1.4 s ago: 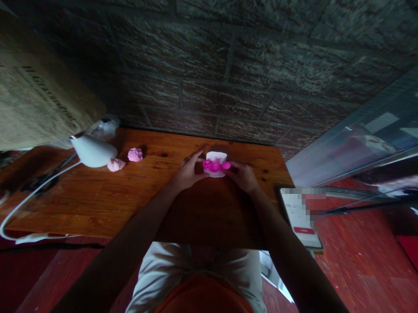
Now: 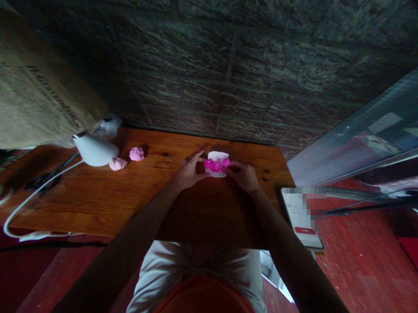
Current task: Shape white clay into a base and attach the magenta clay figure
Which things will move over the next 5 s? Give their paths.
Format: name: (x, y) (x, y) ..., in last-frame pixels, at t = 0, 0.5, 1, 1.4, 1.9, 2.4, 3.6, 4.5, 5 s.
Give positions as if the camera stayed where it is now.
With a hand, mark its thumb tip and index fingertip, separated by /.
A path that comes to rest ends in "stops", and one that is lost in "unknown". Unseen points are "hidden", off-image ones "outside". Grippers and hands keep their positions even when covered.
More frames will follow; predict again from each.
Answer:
right hand: (224, 168)/(224, 168) (224, 171)/(224, 168) (229, 171)/(227, 165) (226, 171)/(224, 169) (225, 170)/(224, 169) (225, 171)/(223, 170) (224, 170)/(223, 167) (230, 169)/(229, 163) (229, 162)/(226, 160)

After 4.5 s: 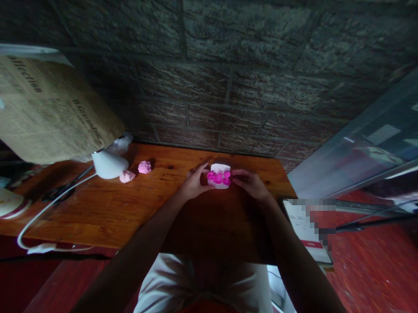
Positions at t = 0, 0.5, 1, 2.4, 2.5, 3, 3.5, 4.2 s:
pink clay lump: (145, 167) (145, 167) (145, 167) hidden hidden (176, 170) (181, 172) (199, 185)
small magenta clay piece: (227, 175) (227, 175) (228, 171) (230, 165) stops
left hand: (214, 187)/(209, 162) (214, 187)/(209, 162) (215, 183)/(211, 160) (159, 165)/(157, 155) (157, 165)/(155, 154) (183, 170)/(179, 164) (190, 177)/(185, 166) (208, 190)/(206, 184)
right hand: (232, 180)/(230, 175) (231, 174)/(227, 172) (228, 172)/(226, 172) (245, 165)/(241, 168) (245, 165)/(241, 168) (248, 163)/(245, 166) (242, 168)/(237, 173) (201, 194)/(198, 192)

